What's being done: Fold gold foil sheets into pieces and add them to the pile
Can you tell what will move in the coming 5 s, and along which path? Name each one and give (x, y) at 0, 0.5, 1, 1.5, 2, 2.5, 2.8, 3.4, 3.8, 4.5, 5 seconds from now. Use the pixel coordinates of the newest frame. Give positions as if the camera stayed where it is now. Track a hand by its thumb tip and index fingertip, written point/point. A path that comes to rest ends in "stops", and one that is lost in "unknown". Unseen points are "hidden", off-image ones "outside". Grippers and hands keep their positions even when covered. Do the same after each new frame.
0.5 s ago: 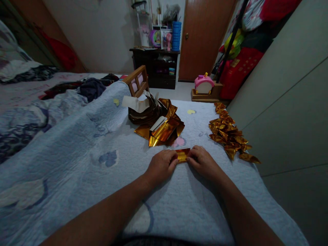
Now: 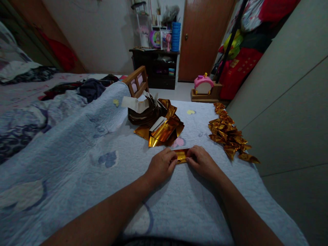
left hand: (176, 160)/(177, 162) (176, 159)/(177, 162) (175, 158)/(176, 161) (175, 158)/(176, 161) (175, 158)/(176, 161) (176, 159)/(177, 160) (176, 159)/(178, 161) (178, 165)/(178, 167) (177, 167)/(179, 166) (175, 168)/(178, 169) (176, 169)/(178, 169)

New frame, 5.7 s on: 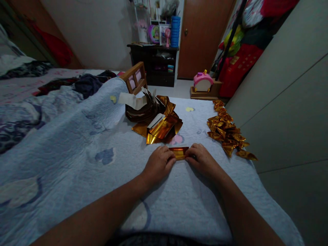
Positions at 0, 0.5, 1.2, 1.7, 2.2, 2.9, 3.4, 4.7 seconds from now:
left hand: (175, 159)/(174, 161) (174, 158)/(173, 160) (173, 156)/(171, 159) (172, 156)/(173, 155) (177, 161)/(178, 161) (175, 164)/(177, 165) (177, 165)/(182, 160) (169, 164)/(170, 158)
right hand: (187, 158)/(186, 159) (186, 155)/(187, 158) (186, 154)/(187, 156) (187, 154)/(186, 154) (182, 155)/(187, 156) (188, 152)/(190, 151) (193, 147)/(193, 150) (185, 159)/(185, 158)

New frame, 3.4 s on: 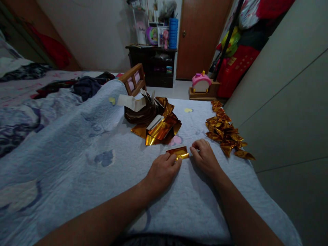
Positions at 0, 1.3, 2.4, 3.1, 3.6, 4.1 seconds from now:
left hand: (176, 166)/(181, 160) (169, 165)/(170, 159) (172, 152)/(177, 151) (173, 150)/(175, 149) (174, 153)/(173, 154) (174, 157)/(177, 158)
right hand: (192, 148)/(192, 151) (184, 160)/(184, 158) (184, 154)/(181, 153) (185, 148)/(188, 147) (184, 150)/(187, 150) (183, 153)/(181, 152)

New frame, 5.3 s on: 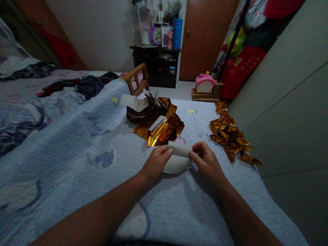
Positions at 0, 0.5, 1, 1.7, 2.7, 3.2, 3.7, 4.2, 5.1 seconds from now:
gold foil sheet with white backing: (178, 157) (179, 159) (179, 162) (179, 163) (180, 163) (181, 163) (181, 162) (181, 159) (180, 156)
left hand: (177, 149)/(180, 151) (174, 152)/(172, 143) (172, 157)/(173, 149) (176, 159)/(181, 159) (169, 164)/(182, 159) (176, 175)/(181, 159) (175, 180)/(181, 158) (180, 171)/(181, 161) (174, 157)/(176, 160)
right hand: (190, 153)/(192, 151) (188, 155)/(192, 151) (189, 158)/(187, 156) (184, 169)/(183, 160) (195, 170)/(181, 162) (194, 166)/(182, 160) (195, 168)/(182, 161) (189, 165)/(185, 164) (187, 155)/(184, 159)

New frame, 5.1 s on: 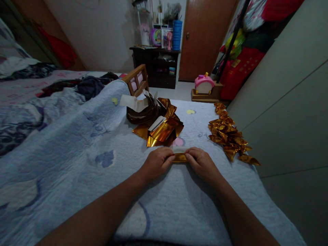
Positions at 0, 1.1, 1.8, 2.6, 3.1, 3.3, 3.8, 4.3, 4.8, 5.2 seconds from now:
left hand: (174, 157)/(175, 160) (170, 153)/(170, 152) (168, 154)/(171, 151) (168, 153)/(172, 147) (167, 156)/(175, 152) (165, 160)/(176, 153) (167, 159)/(177, 154) (174, 159)/(177, 157) (173, 159)/(174, 159) (174, 159)/(176, 156)
right hand: (186, 155)/(183, 159) (188, 157)/(186, 160) (188, 158)/(186, 160) (188, 158)/(187, 160) (187, 158)/(186, 161) (187, 158)/(186, 161) (187, 159)/(185, 161) (190, 150)/(190, 149) (186, 155)/(186, 155) (186, 159)/(187, 161)

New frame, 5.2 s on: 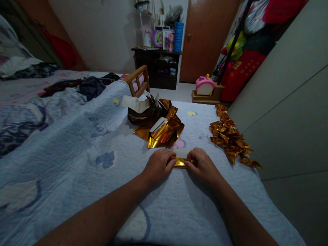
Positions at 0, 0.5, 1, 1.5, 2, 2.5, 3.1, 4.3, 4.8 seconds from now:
left hand: (175, 160)/(176, 158) (174, 160)/(176, 158) (173, 159)/(172, 161) (173, 159)/(173, 159) (179, 165)/(180, 164) (177, 163)/(181, 163) (179, 165)/(180, 163) (179, 165)/(180, 163) (180, 165)/(183, 161)
right hand: (187, 161)/(188, 163) (187, 159)/(188, 161) (187, 159)/(185, 158) (188, 160)/(186, 161) (192, 156)/(189, 156) (197, 156)/(191, 156) (195, 157)/(191, 156) stops

